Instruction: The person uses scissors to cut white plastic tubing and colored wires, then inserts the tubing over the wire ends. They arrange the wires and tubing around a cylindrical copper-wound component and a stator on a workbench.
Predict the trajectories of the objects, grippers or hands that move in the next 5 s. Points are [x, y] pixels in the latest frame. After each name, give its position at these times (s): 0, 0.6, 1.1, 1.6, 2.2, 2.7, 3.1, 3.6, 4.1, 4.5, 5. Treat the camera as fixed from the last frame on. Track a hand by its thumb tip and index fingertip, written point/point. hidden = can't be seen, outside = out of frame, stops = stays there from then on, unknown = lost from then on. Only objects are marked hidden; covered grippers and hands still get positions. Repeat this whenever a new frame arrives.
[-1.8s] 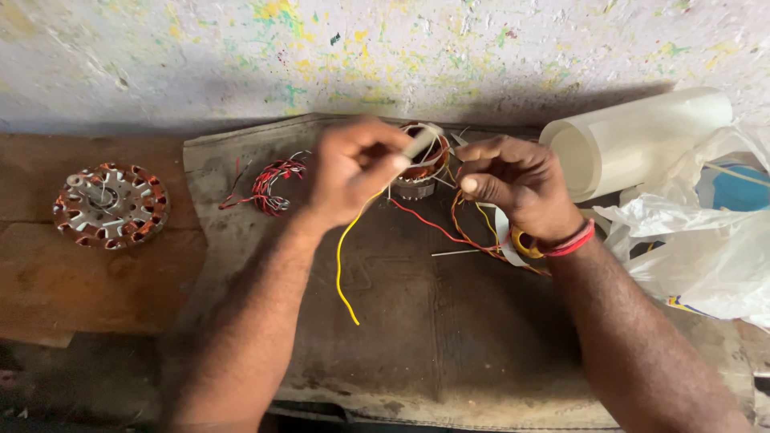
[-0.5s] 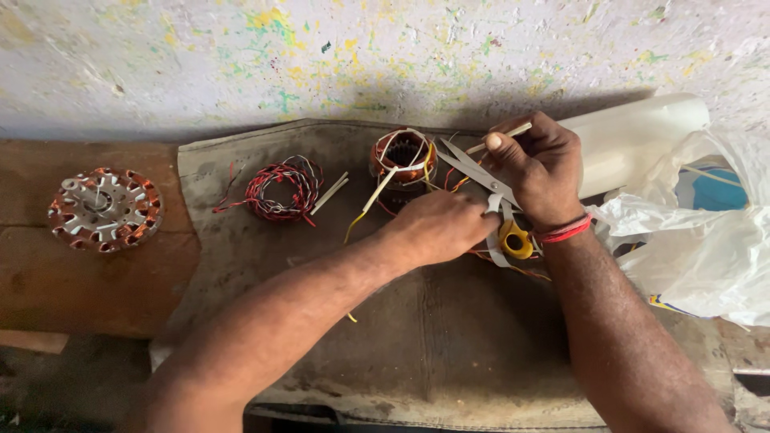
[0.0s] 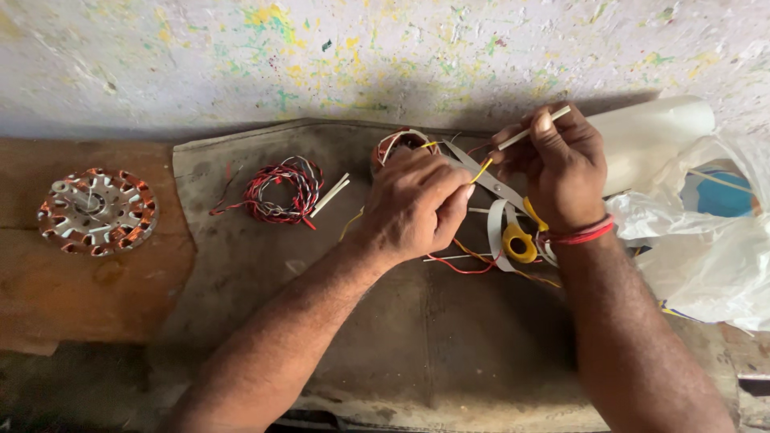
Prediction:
white tubing piece: [533, 127] [507, 140] [491, 162] [520, 148] [504, 163] [504, 176] [477, 169] [484, 179] [472, 191] [470, 168] [457, 158]
yellow lead wire: [478, 174] [462, 178] [461, 180] [456, 170] [455, 179] [545, 167] [532, 157] [541, 166] [523, 188] [516, 182] [526, 169]
left hand: [467, 189]/[464, 186] [451, 189]/[446, 188] [457, 187]/[454, 171] [447, 187]/[443, 159] [450, 185]/[445, 161] [440, 179]/[437, 175] [437, 176]/[434, 170] [477, 206]/[470, 169] [470, 198]/[464, 187] [449, 166]/[445, 156] [444, 161]/[445, 151]
right hand: [546, 113]/[530, 124] [517, 132]/[507, 139] [490, 168]/[488, 163] [502, 158]/[505, 151] [476, 179]/[485, 166] [469, 189]/[485, 182] [459, 188]/[475, 171] [515, 181]/[501, 180] [502, 206]/[493, 198] [542, 192]/[521, 192] [558, 174]/[533, 176]

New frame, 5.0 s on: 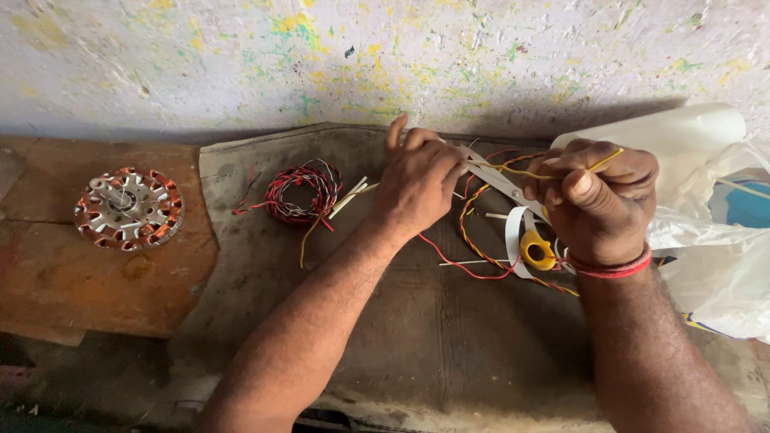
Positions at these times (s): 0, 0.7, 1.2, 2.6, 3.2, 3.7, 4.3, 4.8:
white tubing piece: [476, 165] [443, 181] [429, 175] [423, 181] [433, 181] stops
white tubing piece: [350, 192] [350, 192] [350, 192] [350, 192] [375, 192] [395, 191] [523, 131] hidden
yellow lead wire: [547, 177] [429, 254] [400, 256] [360, 187] [358, 181] [330, 215] stops
left hand: [463, 167]/[465, 157] [430, 166]/[450, 154] [436, 189]/[430, 169] [373, 243]/[377, 231] [356, 194]/[353, 187] [385, 211]/[391, 183] [490, 195]/[496, 184] [480, 206]/[473, 196]
right hand: [580, 183]/[554, 184] [466, 182]/[465, 160] [450, 174]/[452, 159] [462, 186]/[438, 169] [479, 186]/[445, 167] [498, 165]/[501, 157] [520, 162]/[525, 156] [510, 197]/[507, 187]

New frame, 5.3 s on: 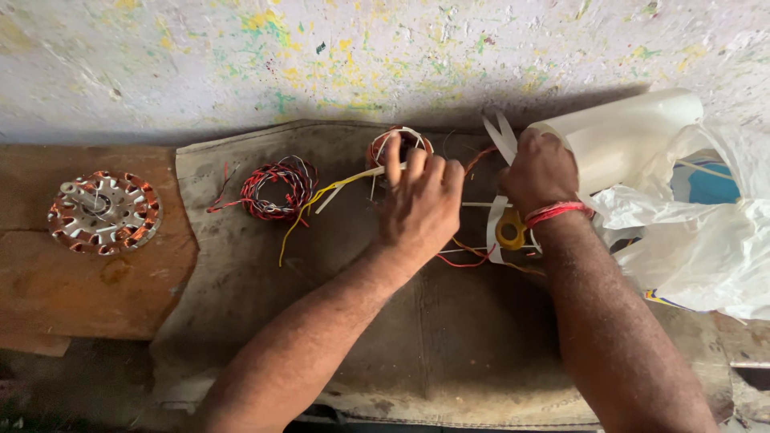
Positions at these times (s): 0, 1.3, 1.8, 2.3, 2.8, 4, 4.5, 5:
white tubing piece: hidden [469, 132] [470, 139] [488, 127] [520, 116] [528, 128] [520, 136] [502, 151]
red lead wire: [480, 158] [497, 154] [489, 155] [477, 162] [471, 162] [470, 167] [463, 165] [561, 129]
yellow-handled scissors: [511, 154] hidden [494, 174] stops
left hand: [446, 185]/[448, 178] [441, 159]/[434, 148] [481, 188]/[468, 151] [465, 176]/[459, 172] [456, 174]/[450, 177] [465, 186]/[458, 172] [468, 187]/[456, 164] [459, 177]/[451, 177]
right hand: [507, 173]/[526, 152] [483, 160]/[487, 159] [482, 162]/[487, 164] [500, 138]/[503, 145] [512, 133]/[528, 90] [510, 134]/[518, 126] [491, 146]/[502, 139] [468, 169]/[478, 161]

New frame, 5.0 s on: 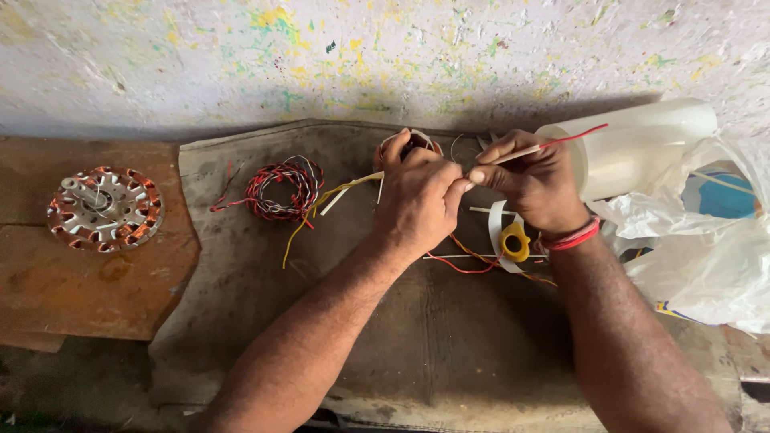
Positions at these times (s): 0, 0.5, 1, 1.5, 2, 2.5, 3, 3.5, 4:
white tubing piece: [374, 176] [374, 176] [374, 176] [374, 176] [374, 176] [374, 176] [386, 175] [393, 174] [399, 173]
white tubing piece: [511, 156] [502, 169] [477, 194] [470, 195] [461, 192] [472, 198] [415, 170] [403, 173] [395, 173]
yellow lead wire: [308, 212] [308, 212] [308, 212] [308, 212] [308, 212] [308, 212] [308, 212] [308, 212] [355, 185]
red lead wire: [571, 136] [577, 135] [560, 167] [561, 170] [562, 171] [544, 170] [335, 135] [321, 159] [287, 150]
left hand: [467, 181]/[459, 181] [495, 204]/[483, 155] [467, 203]/[464, 195] [457, 200]/[444, 194] [447, 189]/[441, 185] [481, 209]/[471, 187] [392, 148]/[390, 146] [383, 165]/[373, 168] [379, 183]/[347, 161]
right hand: [476, 174]/[486, 166] [545, 146]/[525, 146] [563, 177]/[531, 184] [564, 188]/[532, 199] [563, 189]/[533, 200] [540, 193]/[509, 187] [432, 200]/[442, 169] [428, 183]/[416, 163] [431, 180]/[414, 164]

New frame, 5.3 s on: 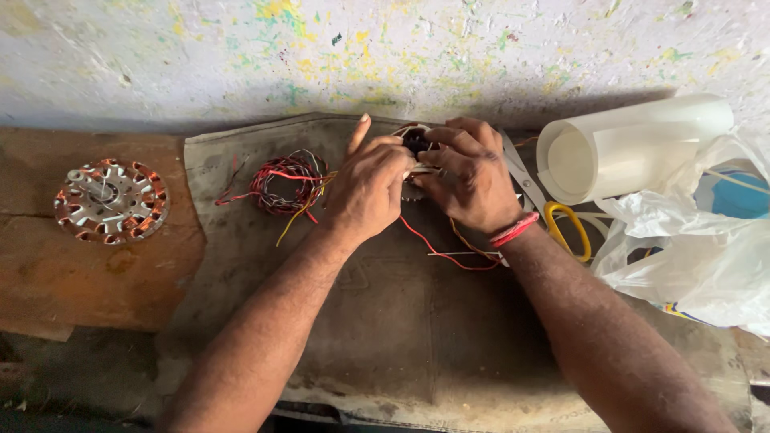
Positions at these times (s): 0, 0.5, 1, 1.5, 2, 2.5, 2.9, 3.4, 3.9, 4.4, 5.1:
white tubing piece: [336, 194] [336, 194] [336, 194] [336, 194] [336, 194] [336, 194] [336, 194] [336, 194] [336, 194] [336, 194] [356, 211]
yellow lead wire: [307, 203] [307, 204] [305, 205] [306, 203] [306, 201] [306, 202] [308, 202] [307, 203] [323, 219] [336, 229] [347, 234]
red lead wire: [289, 176] [291, 182] [290, 180] [290, 179] [288, 174] [289, 180] [292, 179] [293, 177] [313, 216] [335, 210] [331, 211]
left hand: [401, 168]/[409, 166] [406, 170]/[408, 169] [405, 170]/[406, 169] [402, 171]/[407, 168] [404, 171]/[407, 169] [405, 172]/[402, 175] [405, 171]/[404, 176] [403, 172]/[404, 176] [418, 172]/[424, 159] [335, 180]/[331, 170] [364, 202]/[359, 202]
right hand: [418, 184]/[422, 157] [433, 189]/[434, 127] [426, 199]/[423, 155] [422, 187]/[431, 155] [423, 181]/[428, 167] [424, 184]/[426, 161] [428, 182]/[421, 166] [435, 185]/[426, 175] [435, 167]/[425, 153] [437, 174]/[431, 156] [437, 175]/[431, 156]

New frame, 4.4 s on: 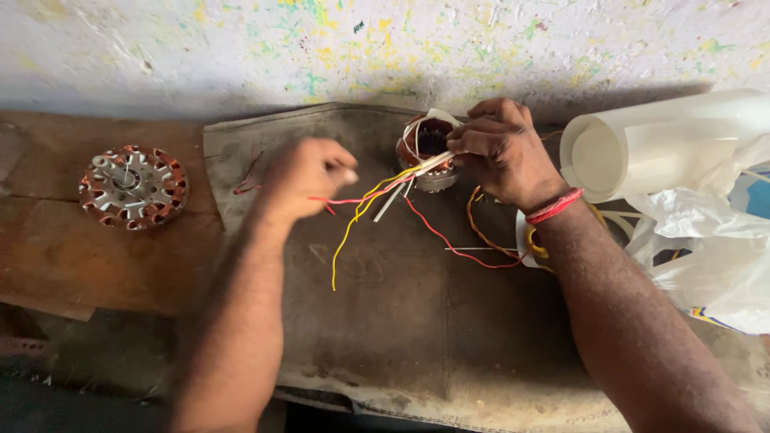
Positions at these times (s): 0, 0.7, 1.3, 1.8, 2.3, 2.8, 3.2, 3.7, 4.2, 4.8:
white tubing piece: [427, 167] [429, 166] [429, 166] [432, 164] [437, 193] stops
white tubing piece: [389, 203] [390, 212] [391, 219] [378, 158] hidden [529, 146] [546, 136] [533, 143] [531, 148] [534, 149]
red lead wire: [353, 201] [349, 202] [346, 203] [347, 189] [383, 257] stops
red lead wire: [448, 244] [448, 244] [448, 244] [448, 244] [448, 244] [448, 244] [437, 232] [437, 231] [500, 195] [497, 192]
left hand: [352, 170]/[349, 160] [381, 194]/[376, 193] [396, 220]/[372, 201] [368, 176]/[358, 172] [331, 130]/[323, 131] [495, 169]/[483, 167] [533, 271]/[515, 252] [531, 241]/[521, 238] [499, 205]/[489, 207] [494, 202]/[487, 204]
right hand: [457, 166]/[452, 147] [457, 167]/[452, 148] [454, 165]/[449, 145] [458, 165]/[450, 144] [466, 168]/[471, 120] [499, 165]/[499, 157] [533, 129]/[537, 129] [521, 132]/[519, 139] [516, 154]/[520, 144] [517, 157]/[526, 146]

